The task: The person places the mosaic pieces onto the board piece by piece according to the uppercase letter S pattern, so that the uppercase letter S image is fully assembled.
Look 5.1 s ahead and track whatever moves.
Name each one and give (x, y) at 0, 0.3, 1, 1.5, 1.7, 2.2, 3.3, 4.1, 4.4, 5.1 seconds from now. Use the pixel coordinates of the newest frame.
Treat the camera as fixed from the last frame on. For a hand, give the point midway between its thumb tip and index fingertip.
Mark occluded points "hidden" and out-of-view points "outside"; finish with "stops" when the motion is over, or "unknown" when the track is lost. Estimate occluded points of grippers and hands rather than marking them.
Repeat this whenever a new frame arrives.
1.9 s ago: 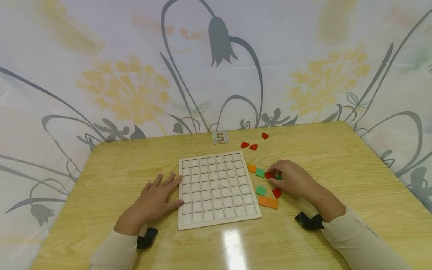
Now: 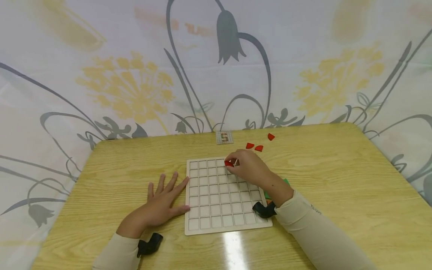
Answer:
right hand: (227, 166) (229, 169) (231, 170) (232, 169) (231, 169) (230, 169) (229, 166) (255, 169) (257, 172) (259, 173)

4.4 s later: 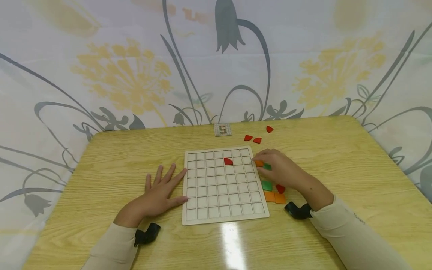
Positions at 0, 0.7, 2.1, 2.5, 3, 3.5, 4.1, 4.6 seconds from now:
orange square tile: (259, 164) (259, 165) (257, 164) (250, 162) (237, 159) (224, 158) (220, 159) (219, 162)
right hand: (255, 165) (258, 166) (255, 165) (248, 164) (235, 161) (222, 160) (218, 162) (218, 163)

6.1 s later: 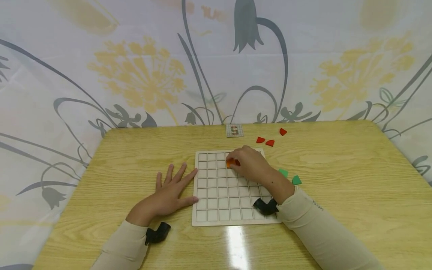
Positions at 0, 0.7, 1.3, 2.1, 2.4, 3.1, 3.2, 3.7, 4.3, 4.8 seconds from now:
red quarter-circle tile: (270, 143) (270, 143) (270, 143) (270, 143) (269, 144) (270, 144) (269, 143) (246, 150) (227, 159) (222, 163)
right hand: (229, 164) (235, 159) (267, 146) (271, 144) (270, 144) (271, 145) (269, 145) (247, 153) (228, 162) (222, 165)

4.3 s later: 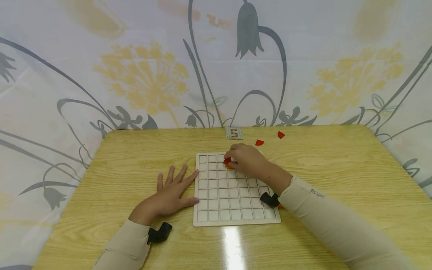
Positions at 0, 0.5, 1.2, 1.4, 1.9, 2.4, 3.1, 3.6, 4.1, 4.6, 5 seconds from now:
red quarter-circle tile: (227, 160) (223, 165) stops
right hand: (229, 163) (223, 166) (222, 169) (221, 169) (222, 168) (223, 167) (234, 157) (258, 157) (276, 162) (279, 173) (278, 175)

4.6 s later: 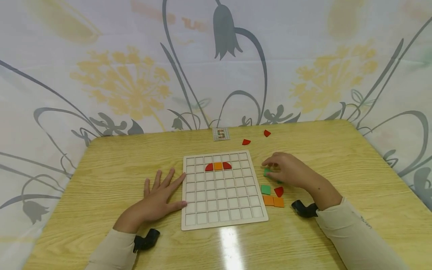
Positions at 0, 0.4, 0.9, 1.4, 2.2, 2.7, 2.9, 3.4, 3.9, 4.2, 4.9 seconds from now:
green square tile: (267, 173) (268, 173) (269, 173) (265, 169) (235, 168) (218, 169) (213, 168) (209, 174) stops
right hand: (265, 171) (265, 173) (266, 174) (264, 170) (234, 170) (217, 170) (212, 170) (208, 174) stops

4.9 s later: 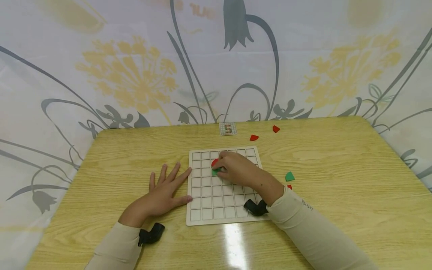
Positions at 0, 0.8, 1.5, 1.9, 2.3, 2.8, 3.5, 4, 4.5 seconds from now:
right hand: (216, 172) (216, 173) (216, 173) (216, 173) (216, 173) (232, 157) (252, 144) (252, 138) (254, 140)

